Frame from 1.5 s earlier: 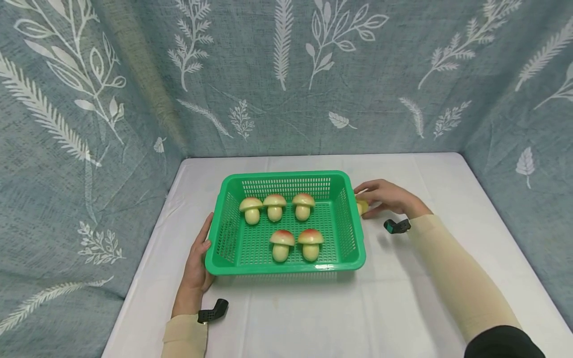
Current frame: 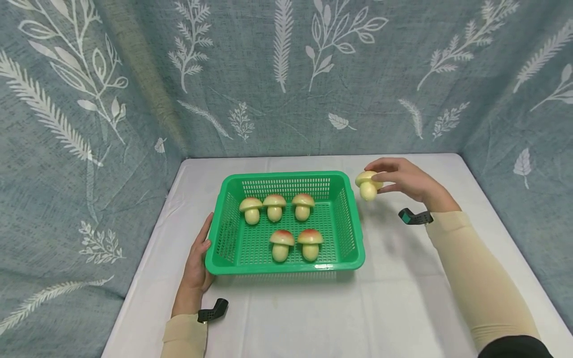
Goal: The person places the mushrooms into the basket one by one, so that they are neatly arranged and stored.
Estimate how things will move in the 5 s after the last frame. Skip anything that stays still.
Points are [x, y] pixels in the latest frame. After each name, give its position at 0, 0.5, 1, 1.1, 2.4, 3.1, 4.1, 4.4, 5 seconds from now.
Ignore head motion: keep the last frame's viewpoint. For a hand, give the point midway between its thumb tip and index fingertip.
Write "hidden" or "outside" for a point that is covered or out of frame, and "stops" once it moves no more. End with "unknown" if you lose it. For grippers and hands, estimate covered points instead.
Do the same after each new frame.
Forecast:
cream toy mushroom with orange cap: [368, 185] [356, 181] [340, 182] [334, 183] [299, 189] [280, 194] [255, 218] [253, 224] [252, 238]
right hand: [354, 174] [343, 169] [327, 171] [322, 172] [286, 179] [268, 184] [241, 209] [239, 215] [238, 229]

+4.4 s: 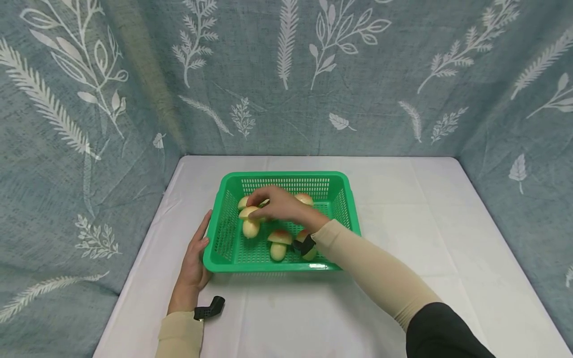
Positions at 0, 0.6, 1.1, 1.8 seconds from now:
cream toy mushroom with orange cap: [252, 221] [250, 234] [251, 239] [251, 243]
right hand: [238, 211] [236, 225] [238, 229] [236, 230]

